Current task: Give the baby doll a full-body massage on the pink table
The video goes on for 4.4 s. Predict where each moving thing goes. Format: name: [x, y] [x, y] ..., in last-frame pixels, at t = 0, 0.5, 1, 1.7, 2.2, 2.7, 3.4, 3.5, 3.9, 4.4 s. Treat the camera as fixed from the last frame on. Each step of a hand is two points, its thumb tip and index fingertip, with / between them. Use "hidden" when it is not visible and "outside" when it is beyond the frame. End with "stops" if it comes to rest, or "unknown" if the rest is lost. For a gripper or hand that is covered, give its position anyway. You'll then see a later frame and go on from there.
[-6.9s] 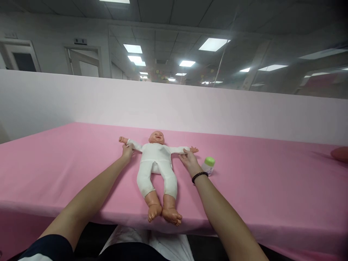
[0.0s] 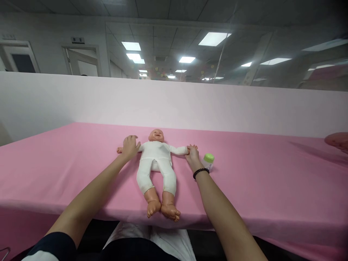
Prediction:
left hand: [140, 143]/[138, 141] [155, 205]/[151, 190] [124, 179]/[125, 170] [123, 198]/[122, 187] [146, 157]/[148, 153] [127, 181]/[124, 171] [119, 191]/[116, 182] [121, 184]/[119, 175] [143, 156]/[143, 151] [129, 175]/[128, 168]
right hand: [186, 148]/[190, 146] [186, 147]/[190, 147] [184, 145]/[191, 144] [184, 141]/[192, 137] [167, 148]/[164, 138] [184, 141]/[192, 136] [188, 143]/[194, 139] unknown

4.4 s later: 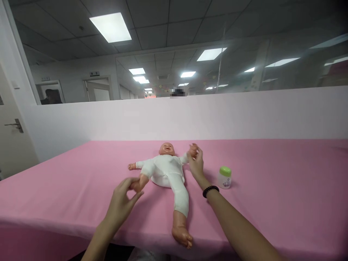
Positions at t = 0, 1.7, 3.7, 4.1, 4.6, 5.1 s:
left hand: [142, 191]/[141, 183] [141, 198]/[139, 192] [137, 165]/[134, 163] [138, 156]/[134, 151] [152, 160]/[152, 155] [146, 158]/[143, 153]
right hand: [188, 154]/[193, 147] [200, 155]/[204, 152] unknown

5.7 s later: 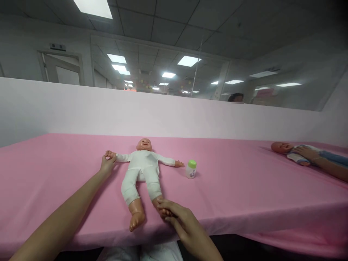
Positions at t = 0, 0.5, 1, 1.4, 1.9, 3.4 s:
right hand: [168, 215]/[156, 203] [145, 185]/[135, 178] [174, 208]/[161, 197] [150, 182]/[141, 172] [169, 204]/[160, 193] [168, 213]/[159, 202]

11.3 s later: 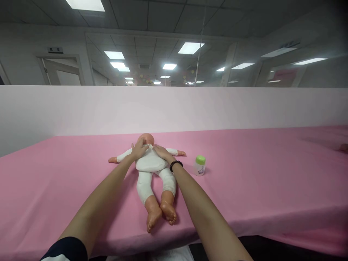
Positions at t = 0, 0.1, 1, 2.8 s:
right hand: [153, 145]/[152, 145] [155, 146]/[154, 144] [152, 152]/[152, 154] unknown

